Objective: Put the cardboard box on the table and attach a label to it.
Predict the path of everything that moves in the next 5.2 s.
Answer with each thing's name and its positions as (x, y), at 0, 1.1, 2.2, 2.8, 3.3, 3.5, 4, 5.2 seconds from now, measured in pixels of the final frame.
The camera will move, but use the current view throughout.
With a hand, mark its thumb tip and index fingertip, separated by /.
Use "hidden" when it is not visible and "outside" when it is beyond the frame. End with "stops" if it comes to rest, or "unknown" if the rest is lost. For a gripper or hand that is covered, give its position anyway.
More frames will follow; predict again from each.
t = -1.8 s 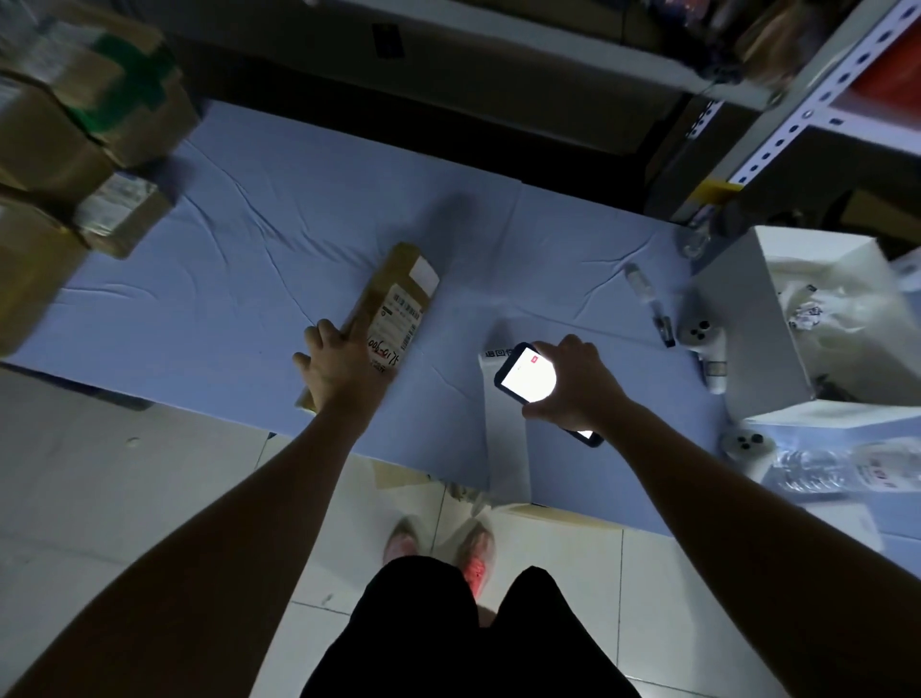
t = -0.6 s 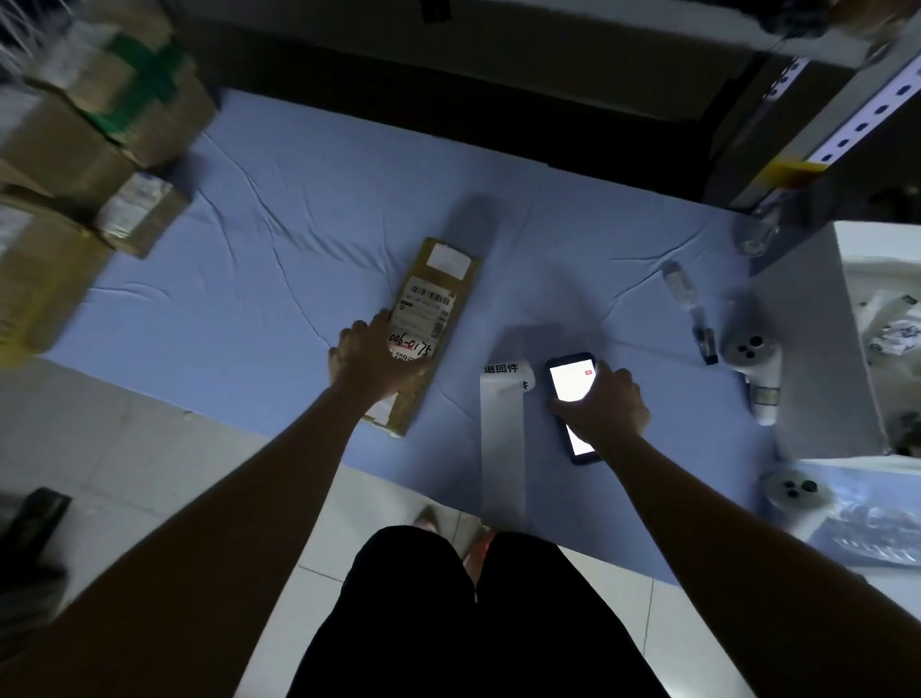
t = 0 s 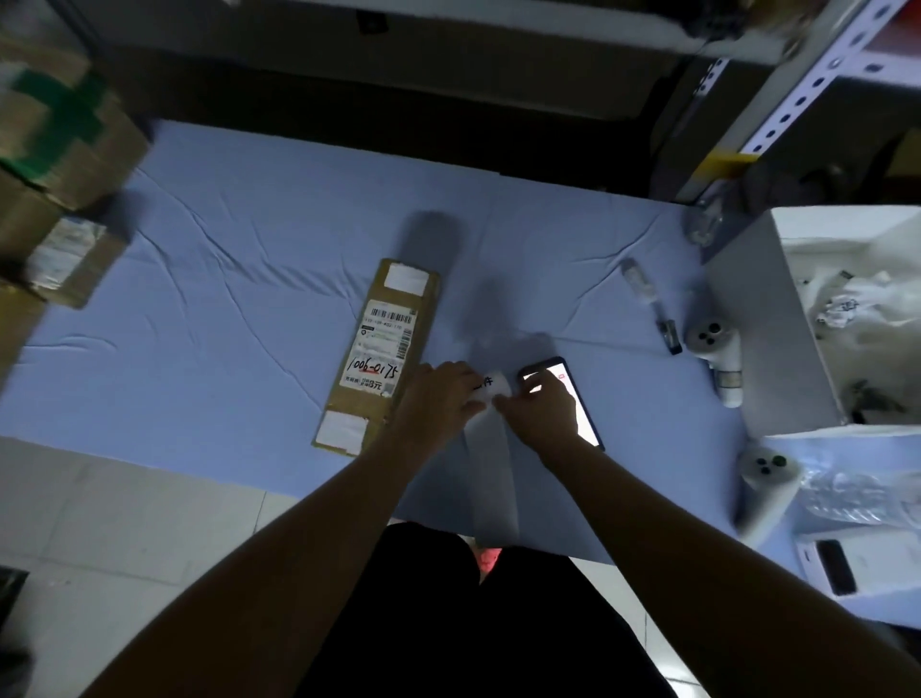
white label roll with trailing backing strip: (491, 439) (491, 454) (493, 435) (480, 432) (470, 439) stops
white sticker with black characters: (485, 384) (481, 395) (464, 301) (443, 314) (429, 333) (418, 334) (385, 331) (364, 391)
left hand: (480, 405)/(475, 386) (477, 399)/(446, 403) (439, 292)/(432, 301) (424, 306)/(430, 289) (386, 330)/(402, 288) (384, 298)/(398, 302) (362, 312)/(366, 296) (335, 382)/(333, 387)
right hand: (496, 397)/(518, 394) (493, 401)/(503, 401) (501, 394)/(489, 385) (482, 368)/(477, 370) (434, 320)/(445, 311) (415, 327)/(432, 303) (361, 352)/(405, 306) (372, 401)/(380, 393)

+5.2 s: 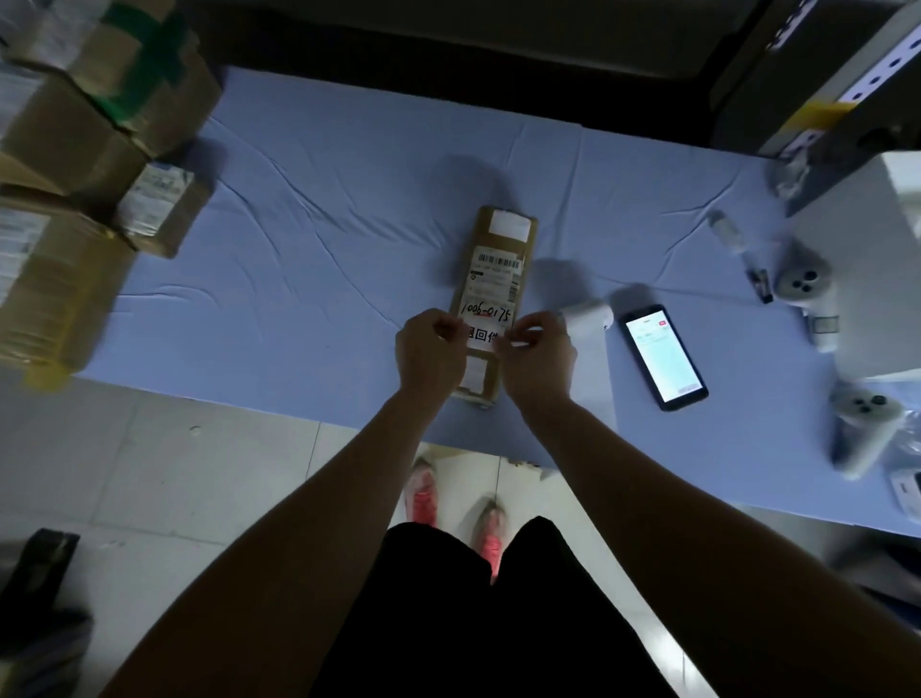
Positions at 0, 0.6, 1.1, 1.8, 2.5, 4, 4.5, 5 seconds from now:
long narrow cardboard box: (489, 304) (489, 304) (484, 304) (131, 358) outside (108, 310) (95, 312) (95, 312)
white sticker with black characters: (484, 335) (480, 345) (476, 341) (134, 422) outside (86, 335) stops
left hand: (462, 324)/(458, 330) (476, 343)/(469, 327) (457, 335)/(462, 325) (71, 440)/(89, 399) outside (77, 347)/(84, 333) outside outside
right hand: (502, 342)/(515, 332) (485, 354)/(487, 343) (492, 352)/(494, 328) (179, 416)/(165, 374) outside (82, 341)/(108, 327) outside/(11, 264) outside

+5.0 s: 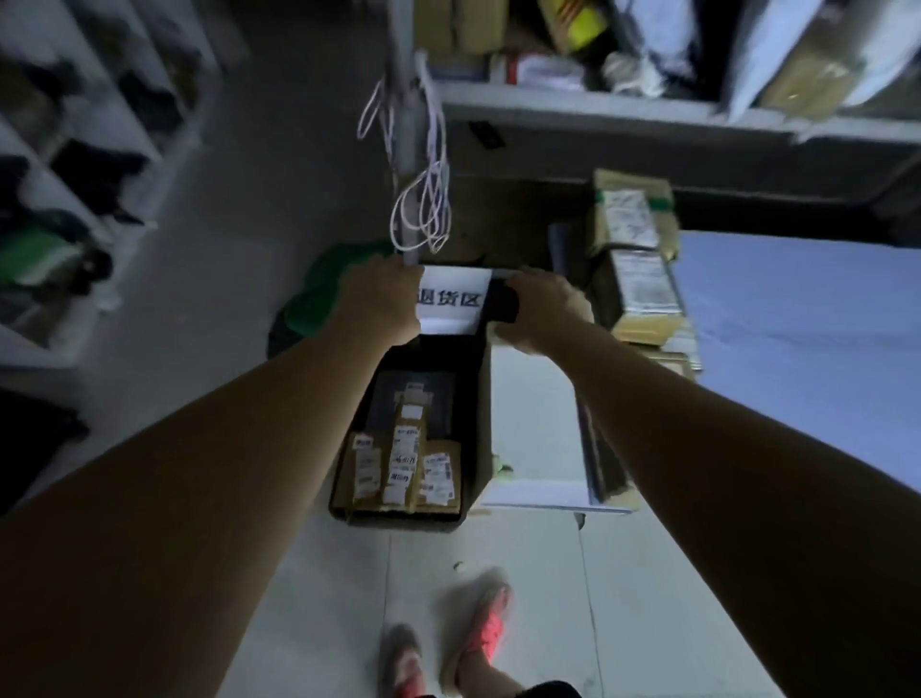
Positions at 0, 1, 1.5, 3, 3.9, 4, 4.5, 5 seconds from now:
wide worn cardboard box: (655, 377) (643, 419) (658, 437) outside outside outside outside outside
left hand: (412, 319)/(413, 281) (703, 419)/(631, 402) (698, 437)/(682, 450) outside outside outside outside outside
right hand: (495, 326)/(502, 287) (713, 406)/(716, 368) (724, 453)/(718, 415) outside outside outside outside outside

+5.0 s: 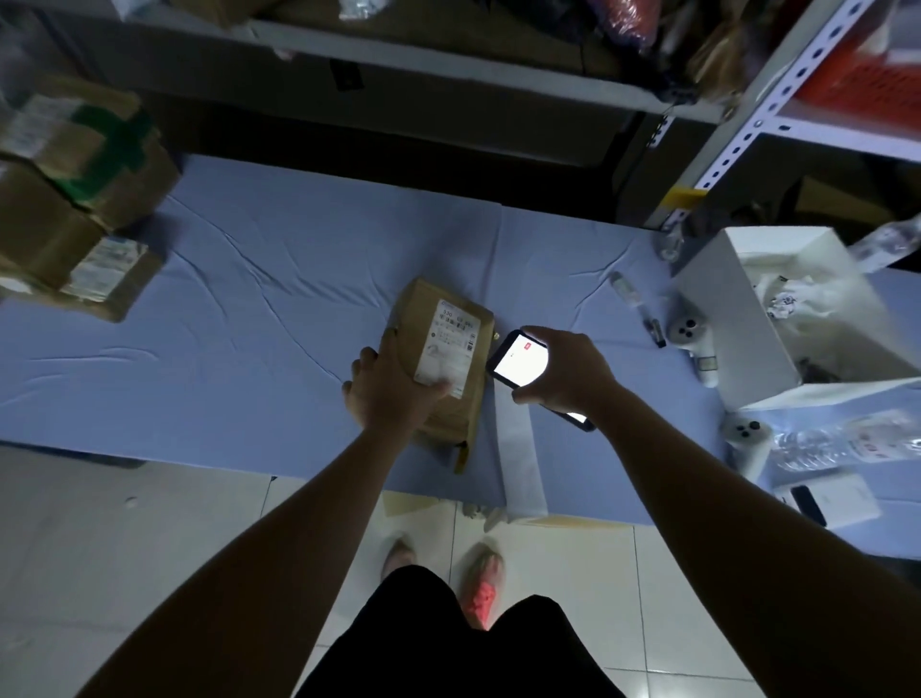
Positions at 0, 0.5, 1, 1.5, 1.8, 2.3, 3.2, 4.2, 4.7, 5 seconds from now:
black smartphone: (544, 380) (560, 381) (569, 376) (577, 405) (574, 415) stops
white label roll with trailing backing strip: (515, 436) (515, 436) (515, 436) (515, 436) (515, 436) (515, 423) (516, 423) (555, 427) (560, 426) (553, 423)
wide worn cardboard box: (439, 367) (439, 368) (440, 367) (432, 363) (434, 364) (431, 362) (422, 361) stops
white sticker with black characters: hidden hidden hidden hidden hidden hidden hidden hidden (532, 365) (519, 319)
left hand: (451, 380)/(389, 332) (452, 378)/(387, 331) (455, 381)/(391, 331) (446, 377)/(379, 341) (447, 377)/(379, 340) (443, 378)/(376, 344) (435, 380)/(363, 333) (538, 369)/(535, 379) (528, 364)/(522, 380) (507, 320)/(510, 334)
right hand: (514, 399)/(521, 342) (524, 403)/(532, 341) (529, 395)/(542, 334) (540, 404)/(569, 365) (541, 408)/(574, 381) (526, 357)/(539, 357) (503, 376)/(516, 373) (537, 378)/(529, 379) (533, 377)/(524, 381) (539, 382)/(533, 374)

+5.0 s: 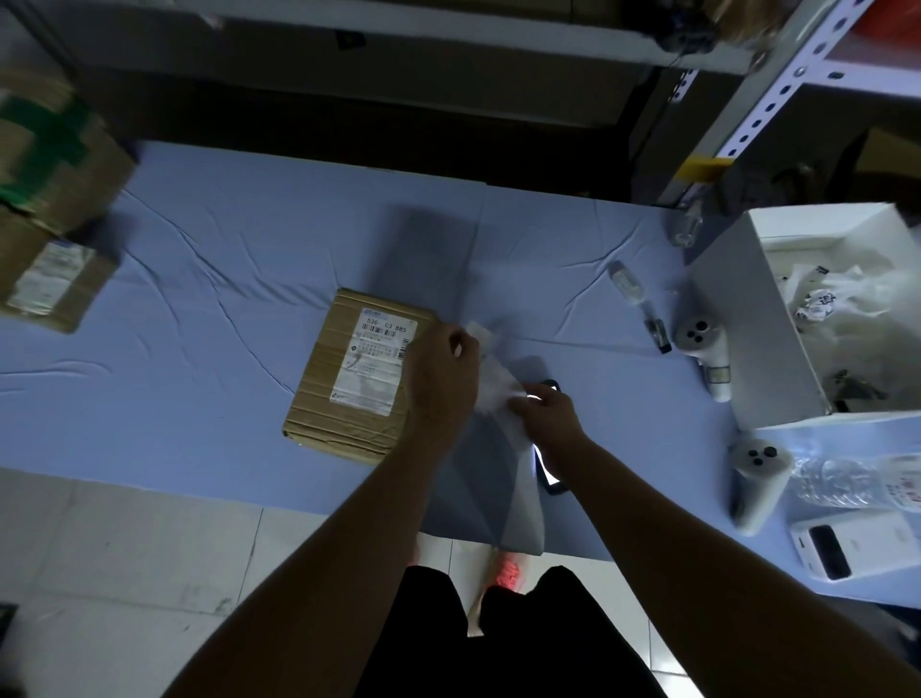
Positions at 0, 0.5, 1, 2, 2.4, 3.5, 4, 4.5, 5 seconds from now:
white label roll with trailing backing strip: (521, 453) (491, 429) stops
wide worn cardboard box: (364, 377) (364, 377) (364, 377) (364, 377) (364, 377) (304, 402) outside outside outside
white sticker with black characters: (476, 337) (466, 333) (416, 336) (370, 392) (371, 391) (310, 408) outside outside outside
left hand: (462, 339)/(464, 355) (449, 317)/(442, 334) (394, 334)/(385, 327) (340, 375)/(341, 383) (355, 388)/(350, 379) (270, 396)/(276, 370) outside outside outside
right hand: (509, 402)/(503, 393) (492, 320)/(477, 329) (437, 349)/(449, 319) (386, 397)/(384, 391) (369, 395)/(388, 392) (327, 406)/(335, 383) outside outside outside

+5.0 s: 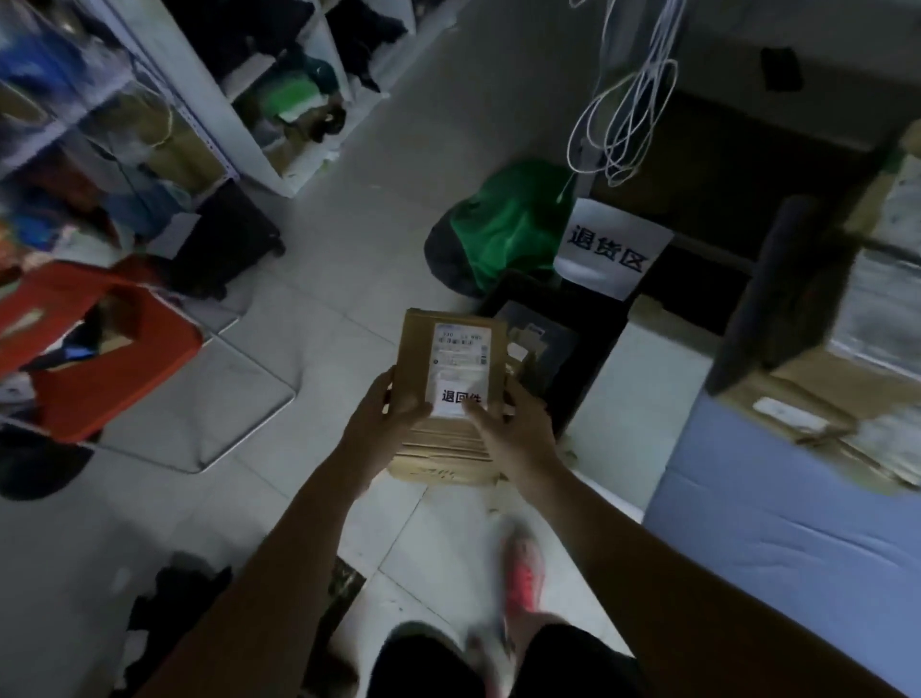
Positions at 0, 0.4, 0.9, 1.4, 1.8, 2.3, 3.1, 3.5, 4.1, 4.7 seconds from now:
wide worn cardboard box: (449, 394) (479, 273) (509, 282) (515, 313) (521, 311) (521, 311) (521, 311) (521, 311) (521, 311) hidden
white sticker with black characters: (460, 397) (483, 280) (510, 288) (516, 318) (504, 280) hidden hidden hidden hidden hidden
small cardboard box with shipping label: (868, 331) (868, 331) (868, 331) (868, 331) (868, 331) (868, 331) (868, 331) (842, 305) outside outside
left hand: (433, 401)/(414, 365) (455, 287)/(459, 256) (493, 296)/(493, 267) (495, 331)/(492, 302) (491, 286)/(508, 255) (531, 217)/(552, 160) (874, 424)/(880, 349) (863, 393)/(850, 312) outside outside
right hand: (461, 392)/(478, 375) (485, 287)/(500, 276) (510, 293)/(524, 285) (515, 327)/(532, 320) (538, 295)/(552, 270) (625, 261)/(662, 222) outside (906, 375)/outside outside outside

